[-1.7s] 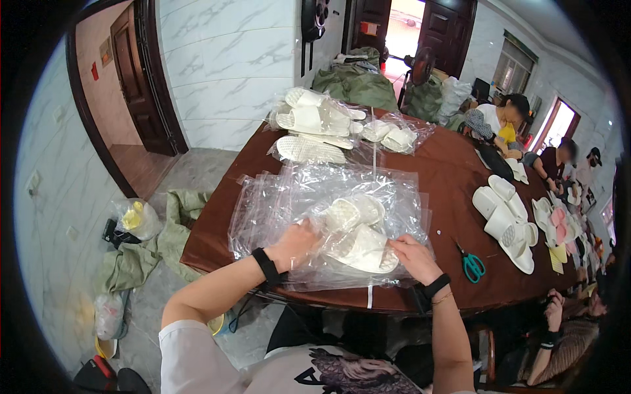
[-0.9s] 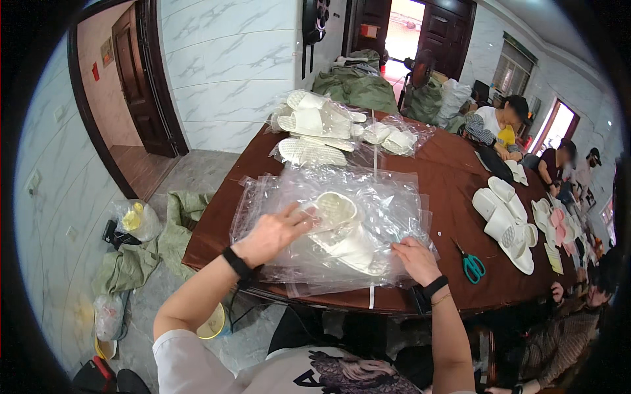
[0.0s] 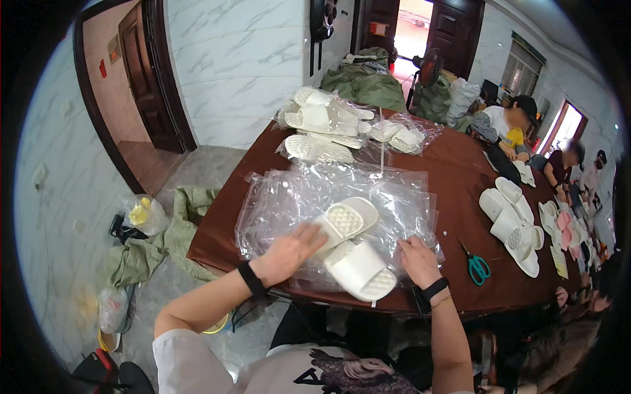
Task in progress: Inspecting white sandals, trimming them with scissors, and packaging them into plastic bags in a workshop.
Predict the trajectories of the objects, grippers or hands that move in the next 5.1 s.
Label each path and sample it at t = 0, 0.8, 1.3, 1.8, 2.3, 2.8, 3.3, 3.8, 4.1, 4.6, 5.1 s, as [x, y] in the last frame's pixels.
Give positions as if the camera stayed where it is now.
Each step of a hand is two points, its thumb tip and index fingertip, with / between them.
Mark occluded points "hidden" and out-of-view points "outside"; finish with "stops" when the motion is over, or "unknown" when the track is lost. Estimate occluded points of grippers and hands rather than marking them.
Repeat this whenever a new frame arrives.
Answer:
pair of white sandals: [353, 248] [365, 251] [368, 251] [388, 241] [504, 209] [505, 214] stops
pair of white sandals: [397, 135] [397, 135] [397, 135] [397, 135] [397, 135] [405, 133] [437, 138] [446, 174] [444, 183] stops
clear plastic bag: [409, 132] [409, 132] [409, 132] [409, 132] [409, 132] [413, 131] [442, 134] [491, 118] [521, 132] [436, 142] [343, 219]
left hand: [303, 250]/[331, 230] [313, 247]/[312, 229] [310, 249]/[309, 230] [309, 252]/[309, 232] [308, 255]/[310, 232] [310, 262]/[311, 236] [309, 257]/[310, 234] [311, 252]/[311, 231] unknown
right hand: [403, 255]/[403, 243] [367, 236]/[356, 237] [377, 246]/[370, 246] [401, 233]/[395, 230] [501, 174]/[496, 172] [400, 153]/[397, 149] [464, 113]/[464, 112] [520, 73]/[520, 70] [560, 96]/[560, 88] [512, 155]/[515, 142] [422, 242]/[412, 239]

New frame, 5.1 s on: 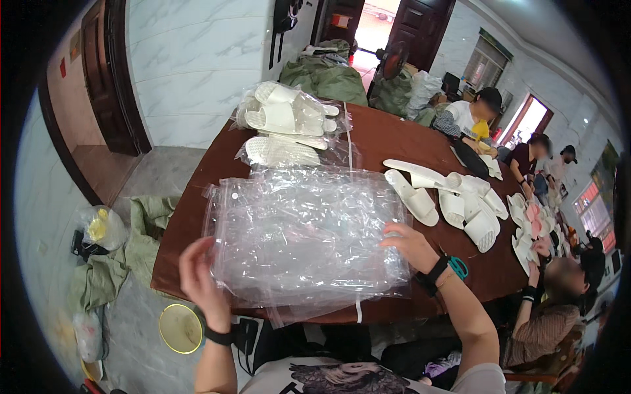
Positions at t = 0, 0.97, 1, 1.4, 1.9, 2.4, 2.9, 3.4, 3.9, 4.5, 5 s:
pair of white sandals: [285, 116] [285, 116] [285, 116] [278, 114] [269, 113] [334, 199] [336, 199] [353, 233] [356, 238] [339, 236] [324, 202]
clear plastic bag: [289, 114] [289, 114] [289, 114] [282, 111] [270, 109] [342, 201] [339, 204] [352, 232] [338, 238] [340, 236] [346, 232]
left hand: [199, 255]/[204, 242] [290, 278]/[291, 252] [291, 280]/[293, 254] [311, 284]/[308, 262] unknown
right hand: [394, 248]/[384, 245] [418, 194]/[415, 187] [418, 191]/[416, 186] [307, 123]/[306, 120] [271, 106]/[271, 103] [423, 164]/[419, 164] [392, 184]/[392, 185] [427, 205]/[420, 199] [395, 268]/[408, 235] [388, 266]/[408, 234] [384, 268]/[393, 241]

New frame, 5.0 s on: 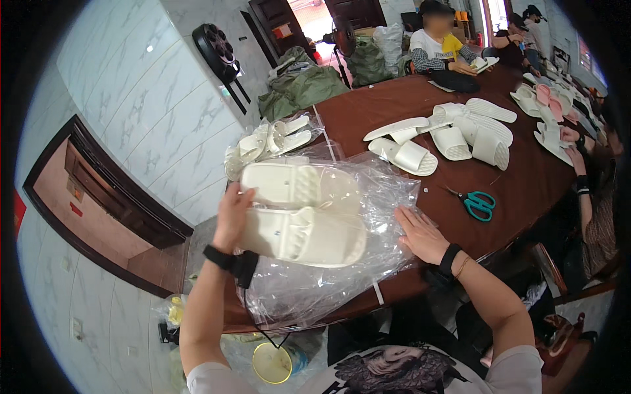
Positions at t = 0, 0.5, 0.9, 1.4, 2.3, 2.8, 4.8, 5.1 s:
pair of white sandals: [301, 214] [211, 214] [339, 226] [351, 239] stops
clear plastic bag: [360, 222] [337, 232] stops
teal-handled scissors: [475, 203] [475, 203] [475, 203] [468, 202] [399, 223] [354, 233] [466, 206] [464, 208]
small round size sticker: hidden hidden hidden hidden hidden hidden [236, 289] [229, 324]
left hand: [251, 190]/[247, 193] [141, 193]/[146, 198] [278, 196]/[275, 196] [328, 238]/[328, 235] [335, 232]/[340, 238] [335, 231]/[340, 231] [207, 263]/[213, 260] [201, 301]/[205, 300]
right hand: [401, 240]/[399, 210] [401, 239]/[397, 212] [401, 238]/[394, 214] [476, 197]/[471, 184] [393, 217]/[383, 219] [334, 219]/[350, 238] [468, 212]/[466, 192] [405, 230]/[400, 222]

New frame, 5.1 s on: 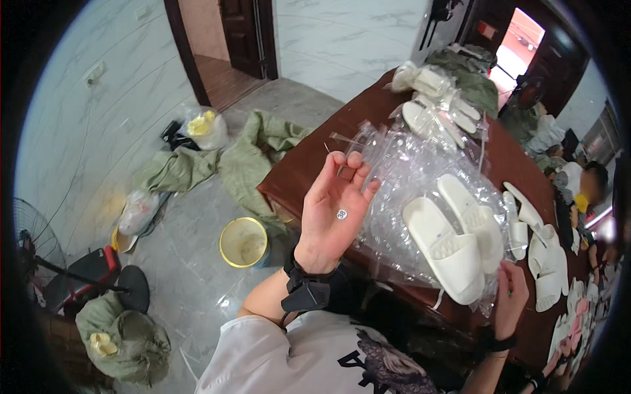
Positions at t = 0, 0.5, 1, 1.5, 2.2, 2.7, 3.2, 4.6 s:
pair of white sandals: [456, 236] [456, 236] [456, 236] [456, 236] [456, 236] [458, 234] [447, 278] [532, 266]
left hand: [332, 159]/[344, 165] [343, 235]/[354, 244] [237, 241]/[246, 240] [233, 233]/[226, 222] [429, 276]/[442, 250] [437, 256]/[447, 238] [429, 277]/[432, 273] [427, 228]/[424, 213]
right hand: [498, 277]/[499, 268] [352, 281]/[344, 271] [319, 275]/[320, 268] [364, 290]/[371, 285] [488, 283]/[492, 274] [497, 239]/[502, 236] [510, 285]/[515, 277] [540, 291]/[542, 287]

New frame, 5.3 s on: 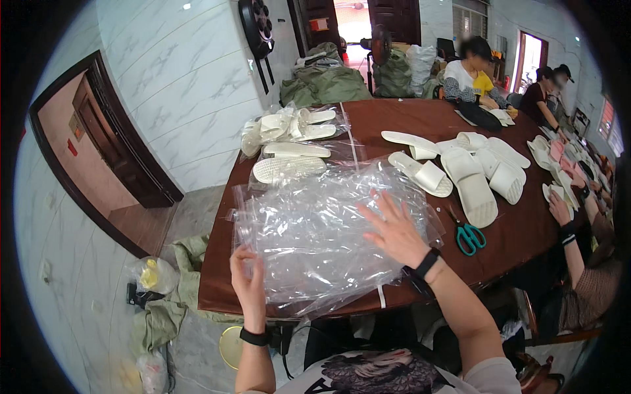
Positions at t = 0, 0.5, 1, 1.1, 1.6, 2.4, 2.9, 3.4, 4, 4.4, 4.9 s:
stack of clear plastic bags: [330, 239] [330, 239] [330, 239] [330, 239] [330, 239] [330, 239] [330, 239] [330, 239] [346, 237] [345, 238] [339, 235]
left hand: [254, 264]/[245, 252] [310, 286]/[306, 256] [309, 289]/[304, 254] [302, 285]/[296, 251] [306, 304]/[305, 297] [233, 353]/[233, 352] [226, 352]/[225, 350] [190, 329]/[189, 324] [286, 254]/[267, 228] [262, 245]/[251, 233] [274, 249]/[266, 237]
right hand: [371, 234]/[365, 205] [377, 232]/[373, 215] [388, 187]/[385, 180] [387, 188]/[382, 178] [319, 304]/[302, 286] [365, 279]/[359, 273] [361, 287]/[355, 280] [354, 297]/[345, 291] [382, 270]/[380, 237] [441, 212]/[446, 200] [422, 227]/[430, 215]

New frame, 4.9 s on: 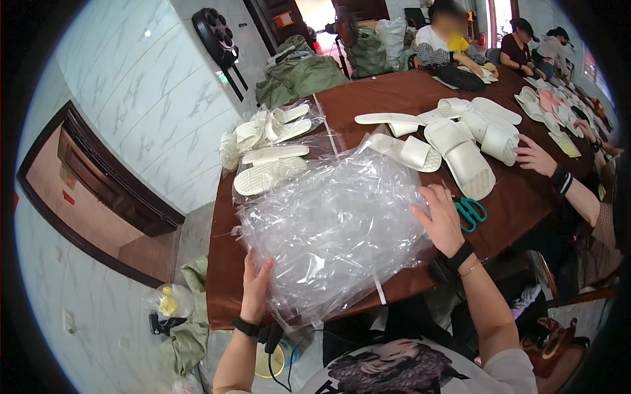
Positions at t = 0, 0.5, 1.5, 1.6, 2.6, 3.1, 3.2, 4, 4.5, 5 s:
bagged pair of white sandals: [271, 170] [271, 170] [271, 170] [271, 170] [271, 170] [271, 170] [277, 169] [236, 112] [339, 210] [334, 209]
stack of clear plastic bags: [333, 231] [327, 233] [319, 222] [316, 220] [342, 224] [343, 233] stops
left hand: [267, 261]/[259, 249] [263, 265]/[253, 253] [258, 262]/[253, 248] [260, 259]/[254, 245] [347, 244]/[333, 214] [255, 177]/[247, 173] [236, 184]/[230, 189] [285, 134]/[273, 109] [284, 220]/[280, 209] [291, 243]/[282, 233]
right hand: [414, 211]/[420, 196] [380, 204]/[390, 203] [368, 194]/[373, 166] [374, 186]/[379, 155] [386, 167]/[374, 165] [364, 198]/[358, 191] [359, 199]/[354, 194] [360, 189]/[354, 190] [371, 185]/[364, 179] [386, 153]/[374, 149]

